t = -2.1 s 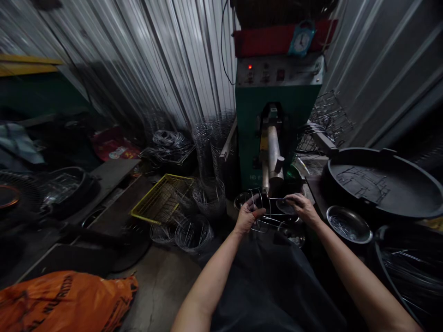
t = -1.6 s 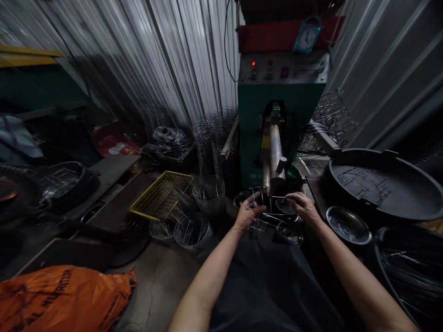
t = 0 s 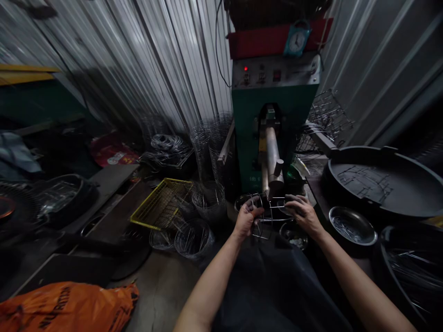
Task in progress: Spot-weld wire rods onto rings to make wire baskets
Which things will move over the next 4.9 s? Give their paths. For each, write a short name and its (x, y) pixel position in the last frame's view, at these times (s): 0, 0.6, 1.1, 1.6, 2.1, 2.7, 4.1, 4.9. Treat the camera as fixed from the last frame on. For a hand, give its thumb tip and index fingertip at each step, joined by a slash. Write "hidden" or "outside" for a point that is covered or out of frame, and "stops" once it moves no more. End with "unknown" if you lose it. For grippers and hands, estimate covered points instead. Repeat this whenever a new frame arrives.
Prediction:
round wire basket with arched handle: (270, 213) (269, 210) (270, 210) (270, 210) (269, 210) (274, 221) (255, 248) (248, 251)
left hand: (263, 208)/(259, 198) (262, 204)/(257, 195) (263, 202)/(258, 194) (262, 203)/(258, 193) (262, 202)/(258, 193) (256, 211)/(256, 202) (253, 279)/(237, 244) (238, 262)/(235, 249)
right hand: (288, 208)/(285, 207) (285, 203)/(283, 202) (284, 202)/(283, 202) (285, 201)/(284, 202) (284, 201)/(283, 201) (304, 216)/(303, 206) (284, 228)/(281, 219) (270, 236)/(268, 233)

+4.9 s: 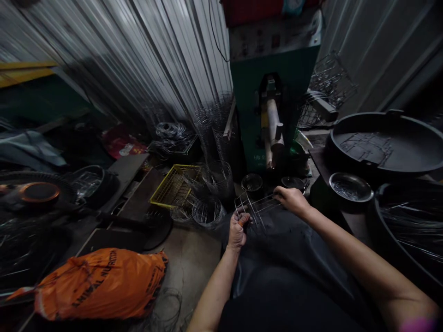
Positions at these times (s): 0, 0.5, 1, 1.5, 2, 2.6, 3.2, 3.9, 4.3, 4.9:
round wire basket with arched handle: (256, 208) (261, 203) (266, 191) (273, 177) (275, 177) (276, 179) (275, 179) (275, 176) stops
left hand: (249, 214)/(245, 208) (257, 208)/(252, 204) (264, 194)/(259, 192) (270, 176)/(265, 176) (271, 173)/(266, 173) (271, 172)/(266, 172) (271, 172)/(265, 175) (267, 167)/(262, 173) stops
right hand: (274, 196)/(273, 194) (283, 190)/(285, 191) (288, 180)/(290, 181) (292, 165)/(295, 167) (293, 163)/(295, 166) (292, 163)/(294, 165) (293, 173)/(295, 174) (285, 166)/(288, 167) stops

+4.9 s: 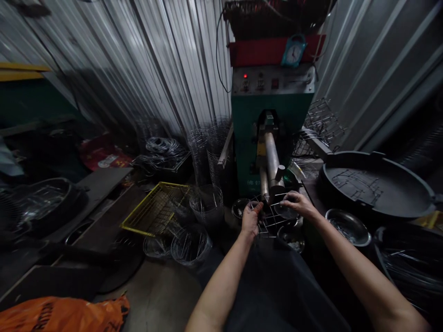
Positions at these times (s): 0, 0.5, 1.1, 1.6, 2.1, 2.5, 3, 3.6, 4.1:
round wire basket with arched handle: (271, 213) (269, 242) (266, 279) (273, 302) (274, 301) (270, 298) (271, 286) (273, 267) (275, 266)
left hand: (262, 204)/(257, 206) (239, 240)/(239, 246) (229, 248)/(223, 231) (257, 232)/(257, 219) (256, 235)/(255, 223) (253, 229)/(254, 223) (257, 223)/(261, 216) (255, 217)/(264, 205) (255, 213)/(262, 204)
right hand: (280, 203)/(284, 204) (309, 227)/(304, 214) (282, 254)/(283, 246) (294, 243)/(284, 228) (283, 234)/(279, 228) (282, 231)/(278, 230) (282, 224)/(277, 221) (282, 212)/(276, 210) (281, 211)/(277, 208)

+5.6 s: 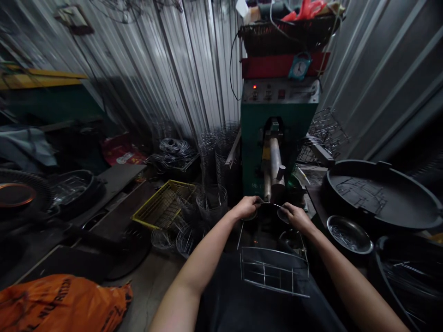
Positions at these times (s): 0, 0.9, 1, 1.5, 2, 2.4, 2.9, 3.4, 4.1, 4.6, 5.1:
round wire basket with arched handle: (273, 256) (274, 255) (274, 254) (272, 252) (268, 253) (262, 251) (263, 260) (258, 271) (260, 285) (251, 271) (252, 258)
short wire rod: hidden hidden hidden hidden hidden hidden hidden hidden (298, 275) (274, 254) (272, 237)
left hand: (259, 206)/(263, 204) (259, 205)/(263, 203) (260, 205)/(263, 203) (260, 205)/(263, 203) (235, 216)/(239, 214) (225, 273)/(248, 281) (235, 272)/(238, 270) (247, 287)/(244, 286) (256, 316)/(251, 292) (251, 299)/(245, 281) (248, 279)/(243, 264)
right hand: (281, 208)/(281, 212) (286, 208)/(280, 214) (285, 209)/(279, 213) (285, 209)/(280, 212) (285, 209)/(280, 216) (289, 211)/(281, 221) (339, 230)/(339, 232) unknown

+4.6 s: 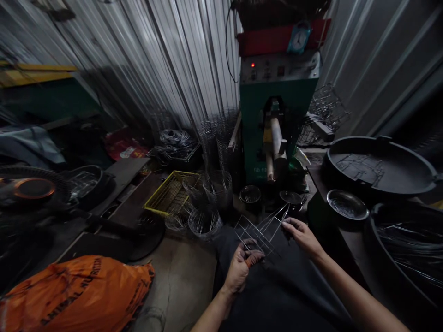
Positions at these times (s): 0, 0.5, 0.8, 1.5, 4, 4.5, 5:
round wire basket with arched handle: (260, 234) (260, 224) (261, 211) (263, 198) (248, 221) (246, 232) (247, 232)
short wire rod: (279, 219) (277, 206) (278, 196) (278, 183) hidden hidden hidden
left hand: (261, 254)/(255, 243) (257, 240)/(252, 231) (260, 225)/(255, 217) (263, 205)/(258, 201) (246, 241)/(241, 240) (230, 239)/(233, 241) (221, 237)/(232, 246)
right hand: (282, 222)/(282, 227) (280, 207)/(280, 214) (281, 197)/(280, 201) (280, 182)/(281, 185) (341, 206)/(340, 208) (340, 207)/(343, 212) (335, 200)/(336, 205)

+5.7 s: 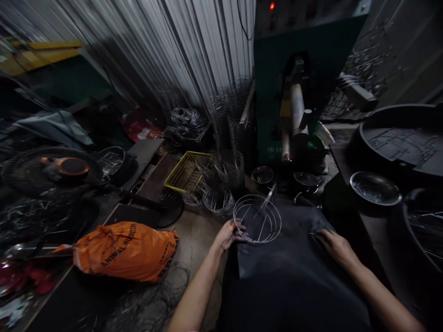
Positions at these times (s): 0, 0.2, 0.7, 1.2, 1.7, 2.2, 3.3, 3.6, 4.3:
round wire basket with arched handle: (258, 217) (260, 201) (263, 200) (266, 203) (280, 209) (281, 212) (276, 203) (275, 197) (275, 184)
short wire rod: (313, 234) (315, 232) (315, 231) (308, 220) (298, 205) (299, 202) (299, 190) (298, 184) (297, 168)
left hand: (241, 222)/(240, 219) (247, 213)/(246, 209) (251, 211)/(248, 208) (253, 212)/(250, 209) (265, 210)/(263, 211) (263, 206)/(262, 210) (279, 220)/(272, 214) (277, 214)/(271, 209) (279, 195)/(273, 194)
right hand: (317, 236)/(315, 235) (317, 234)/(316, 233) (315, 233)/(316, 234) (309, 222)/(308, 221) (299, 205)/(296, 208) (301, 202)/(300, 208) (303, 190)/(300, 197) (302, 184)/(299, 190) (299, 168)/(297, 174)

